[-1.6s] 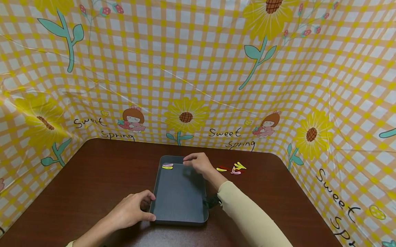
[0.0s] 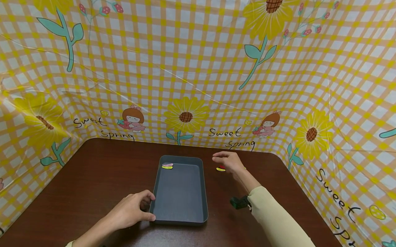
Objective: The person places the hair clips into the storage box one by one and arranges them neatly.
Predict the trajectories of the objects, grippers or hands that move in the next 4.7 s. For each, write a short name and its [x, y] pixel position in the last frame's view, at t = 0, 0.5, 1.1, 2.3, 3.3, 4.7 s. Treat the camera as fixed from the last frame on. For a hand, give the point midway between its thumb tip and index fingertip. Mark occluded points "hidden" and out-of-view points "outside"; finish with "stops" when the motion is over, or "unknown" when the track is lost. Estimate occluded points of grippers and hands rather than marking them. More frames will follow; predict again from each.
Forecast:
right hand: [223, 156] [232, 157] [241, 159] [250, 169] [249, 172] [248, 173]

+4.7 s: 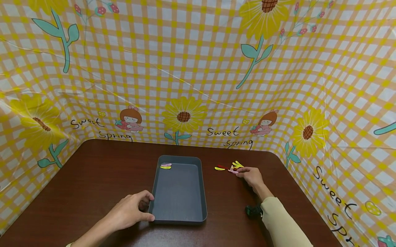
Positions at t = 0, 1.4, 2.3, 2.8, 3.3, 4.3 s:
pink hair clip: [233, 172] [231, 173] [225, 167] [218, 164] [211, 161] [196, 157]
right hand: [246, 172] [245, 173] [238, 166] [232, 164] [225, 160] [211, 157]

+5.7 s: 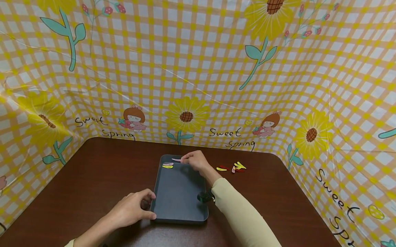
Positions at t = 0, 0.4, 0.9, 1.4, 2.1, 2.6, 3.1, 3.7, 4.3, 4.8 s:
pink hair clip: [176, 160] [172, 164] [169, 167] stops
right hand: [192, 160] [187, 164] [183, 167] [182, 168] [181, 168] [181, 169] [183, 168] [191, 164] [203, 161] [213, 160]

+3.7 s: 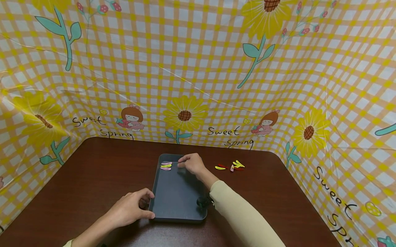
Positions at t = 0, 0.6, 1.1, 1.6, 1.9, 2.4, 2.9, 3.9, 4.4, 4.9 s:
right hand: [189, 163] [201, 160] [212, 159] [223, 157] [230, 158] [238, 160] [245, 162] [251, 168] stops

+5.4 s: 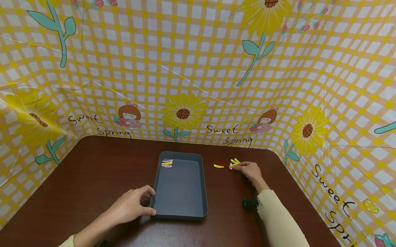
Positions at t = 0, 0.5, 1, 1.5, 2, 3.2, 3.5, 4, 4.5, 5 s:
red hair clip: [236, 168] [236, 168] [237, 168] [238, 168] [238, 168] [236, 163] [231, 161] [224, 157] [213, 154] [204, 154]
right hand: [245, 166] [247, 168] [249, 168] [250, 169] [251, 169] [248, 163] [244, 161] [237, 157] [228, 154] [220, 154]

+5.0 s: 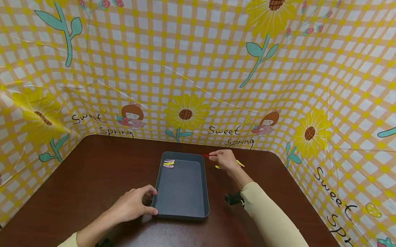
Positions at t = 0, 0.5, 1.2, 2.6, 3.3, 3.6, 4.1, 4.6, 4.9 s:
red hair clip: [206, 155] [197, 156] [186, 156] [169, 165] [167, 168] stops
right hand: [222, 155] [212, 156] [202, 157] [183, 166] [181, 168] [181, 169] [182, 169] [182, 168] [184, 166]

